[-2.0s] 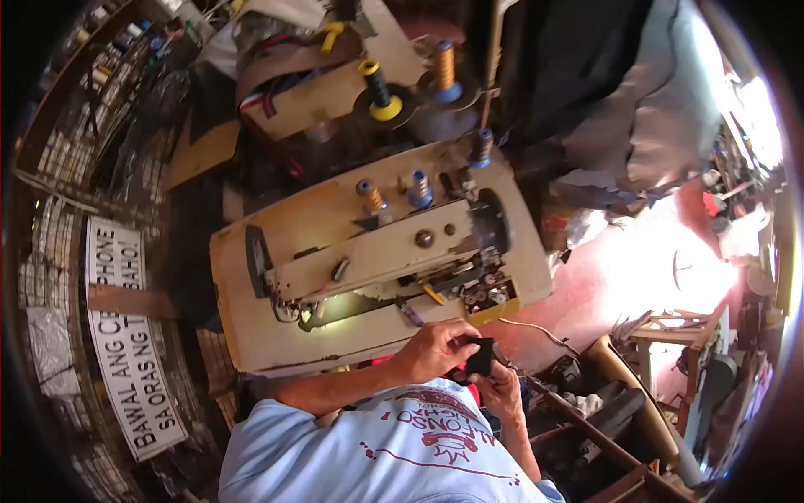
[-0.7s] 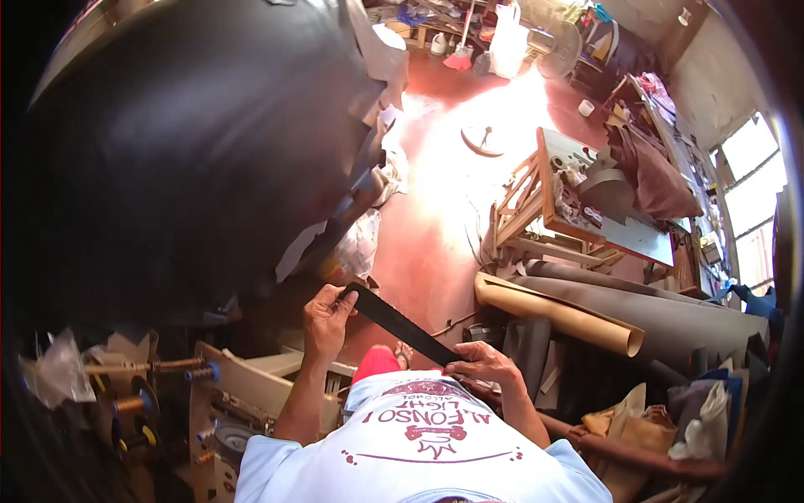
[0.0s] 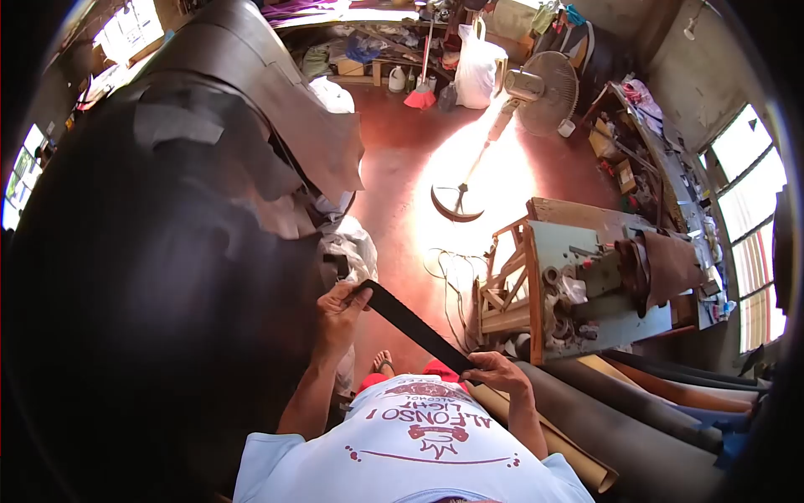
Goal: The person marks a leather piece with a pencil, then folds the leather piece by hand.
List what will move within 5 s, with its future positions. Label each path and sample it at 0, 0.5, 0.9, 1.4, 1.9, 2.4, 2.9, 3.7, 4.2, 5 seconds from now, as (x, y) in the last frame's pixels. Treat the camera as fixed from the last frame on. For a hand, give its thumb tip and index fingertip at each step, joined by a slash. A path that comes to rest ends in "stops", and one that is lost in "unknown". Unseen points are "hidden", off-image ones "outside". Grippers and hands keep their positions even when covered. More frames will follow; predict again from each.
long black strip: (416, 328) (440, 142) (420, 74) (452, 36) (505, 29) (548, 40) (600, 68) (656, 113) (677, 142) (685, 157)
left hand: (369, 292)/(371, 293) (408, 108)/(407, 111) (388, 62)/(390, 64) (455, 47)/(458, 50) (504, 40)/(507, 43) (551, 44)/(552, 46) (603, 60)/(605, 61) (659, 105)/(661, 106) (674, 136)/(674, 136) (678, 146)/(677, 146)
right hand: (464, 374)/(458, 372) (477, 181)/(473, 186) (451, 85)/(449, 90) (457, 26)/(457, 22) (509, 20)/(512, 18) (544, 34)/(553, 38) (594, 74)/(595, 77) (651, 120)/(651, 121) (680, 149)/(681, 151) (692, 167)/(692, 169)

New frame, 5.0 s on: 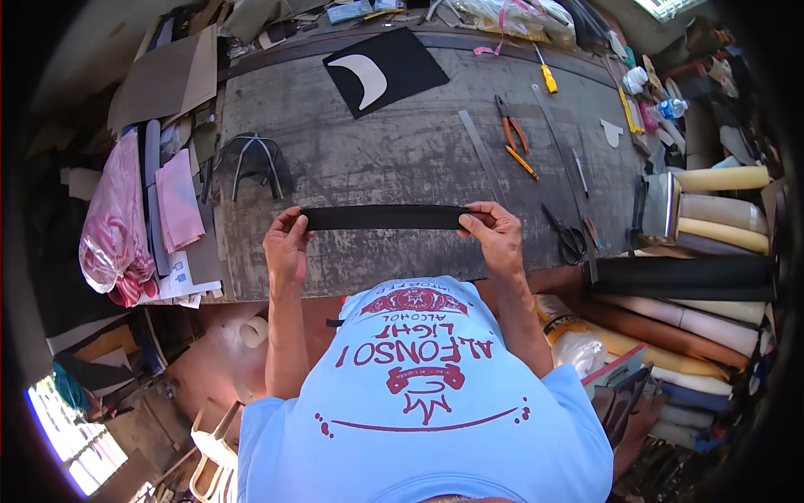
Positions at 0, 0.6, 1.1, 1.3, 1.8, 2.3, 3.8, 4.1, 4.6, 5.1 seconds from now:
long black strip: (383, 218) (398, 241) (415, 234) (406, 231) (396, 227) (407, 228) (463, 192) (466, 209) (457, 231) (433, 254)
black mesh cap crown: (254, 161) (254, 161) (254, 161) (254, 161) (254, 161) (254, 161) (300, 177) (336, 212) (350, 229) (328, 246)
left hand: (301, 217)/(296, 208) (330, 245)/(323, 224) (421, 240)/(417, 226) (421, 238)/(416, 230) (413, 228)/(412, 225) (417, 230)/(413, 210) (267, 195)/(274, 177) (284, 234)/(287, 229) (379, 181)/(364, 180) (331, 220)/(314, 224)
right hand: (464, 217)/(465, 206) (463, 235)/(465, 223) (437, 229)/(440, 204) (432, 231)/(433, 199) (425, 232)/(437, 193) (430, 232)/(429, 215) (486, 219)/(486, 216) (475, 229)/(476, 228) (472, 238)/(476, 235) (453, 258)/(452, 253)

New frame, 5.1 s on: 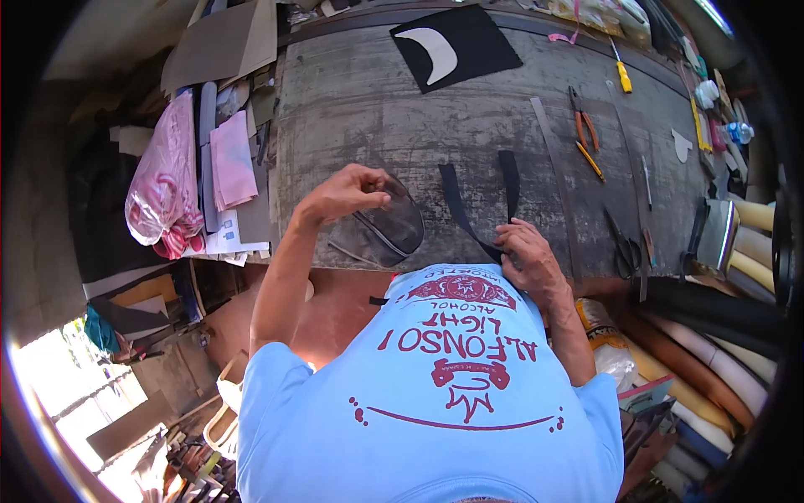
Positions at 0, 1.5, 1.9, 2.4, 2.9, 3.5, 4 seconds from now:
long black strip: (490, 248) (428, 237) (446, 221) (458, 230) (456, 226) (460, 223) (462, 218)
black mesh cap crown: (382, 224) (441, 254) (459, 195) (451, 246) (462, 248) (462, 248) (458, 242)
left hand: (388, 199)/(370, 201) (399, 229)/(459, 218) (430, 235)/(446, 216) (445, 237)/(449, 223) (448, 254)/(446, 225) (452, 244)/(449, 226) (455, 236)/(455, 222)
right hand: (509, 254)/(509, 250) (461, 232)/(467, 204) (464, 216)/(468, 196) (470, 233)/(462, 209) (471, 227)/(477, 217) (473, 238)/(479, 217) (472, 229)/(477, 213)

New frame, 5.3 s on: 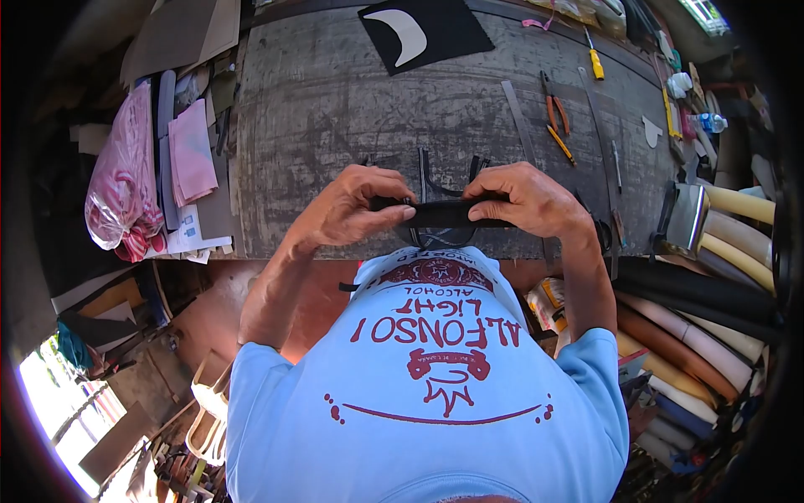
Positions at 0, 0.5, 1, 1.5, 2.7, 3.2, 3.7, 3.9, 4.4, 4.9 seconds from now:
long black strip: (442, 214) (437, 209) (445, 201) (450, 224) (448, 223) (457, 246) (468, 269) (472, 283) (454, 247) (452, 204)
black mesh cap crown: (437, 234) (436, 230) (442, 228) (438, 240) (439, 243) (460, 220) (436, 236) (441, 244) (451, 219) (456, 221)
left hand: (411, 215)/(411, 208) (407, 213)/(404, 203) (443, 210)/(443, 196) (431, 222)/(430, 214) (423, 225)/(415, 221) (455, 250)/(444, 237) (421, 295)/(412, 289) (423, 317)/(413, 306) (407, 260)/(398, 257) (396, 205)/(394, 202)
right hand: (472, 217)/(468, 199) (470, 206)/(467, 196) (456, 209)/(456, 202) (475, 229)/(464, 174) (480, 215)/(478, 206) (469, 242)/(464, 203) (501, 250)/(498, 218) (488, 248)/(475, 204) (507, 232)/(495, 183) (520, 199)/(513, 158)

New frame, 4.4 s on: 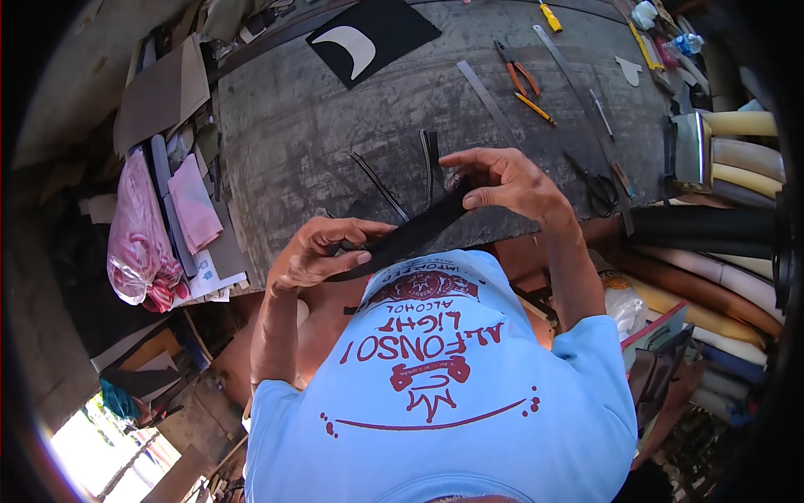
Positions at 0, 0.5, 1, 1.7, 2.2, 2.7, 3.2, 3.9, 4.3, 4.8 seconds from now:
long black strip: (412, 235) (400, 194) (390, 187) (389, 191) (396, 198) (397, 198) (391, 192) (392, 189) (383, 182) (366, 155)
black mesh cap crown: (402, 209) (408, 209) (407, 205) (410, 206) (415, 207) (414, 205) (410, 202) (412, 204) (406, 201) (391, 189)
left hand: (368, 257)/(359, 256) (350, 208)/(348, 206) (348, 204)/(345, 203) (350, 218)/(345, 215) (355, 227)/(348, 222) (353, 229)/(346, 227) (347, 231)/(340, 229) (346, 231)/(340, 228) (341, 214)/(335, 213) (325, 189)/(324, 185)
right hand: (464, 207)/(444, 162) (466, 170)/(453, 133) (455, 155)/(450, 128) (443, 146)/(450, 139) (437, 149)/(445, 139) (438, 144)/(441, 135) (443, 143)/(448, 134) (443, 141)/(451, 133) (455, 131)/(444, 135) (446, 101)/(429, 109)

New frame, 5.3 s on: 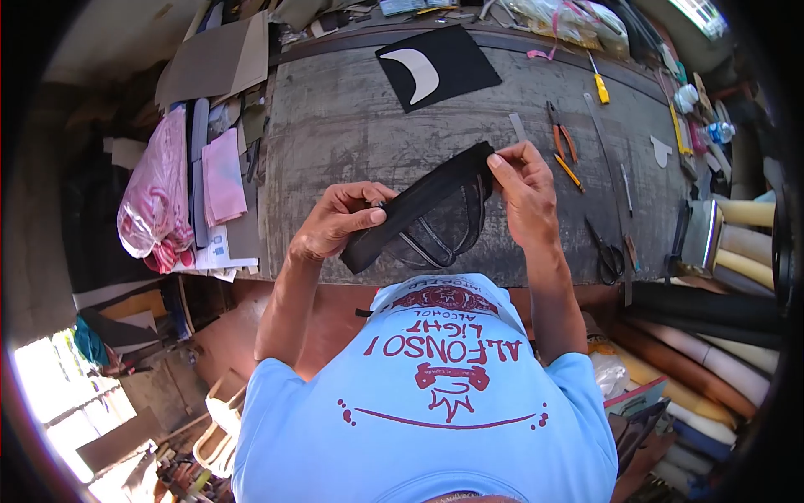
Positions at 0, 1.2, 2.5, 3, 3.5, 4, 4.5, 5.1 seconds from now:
long black strip: (417, 201) (457, 262) (472, 249) (479, 258) (483, 262) (482, 258) (484, 250) (491, 242)
black mesh cap crown: (436, 231) (431, 237) (474, 227) (479, 233) (480, 234) (479, 231) (490, 263) (487, 264)
left hand: (382, 213)/(381, 212) (438, 264)/(435, 255) (435, 248)/(435, 218) (436, 267)/(447, 240) (439, 279)/(448, 252) (436, 281)/(448, 250) (442, 269)/(454, 244) (451, 255)/(453, 241)
right hand: (492, 158)/(496, 159) (466, 269)/(459, 217) (533, 257)/(530, 240) (539, 256)/(536, 241) (547, 253)/(541, 238) (546, 249)/(543, 233) (547, 244)/(549, 229) (547, 249)/(549, 236)

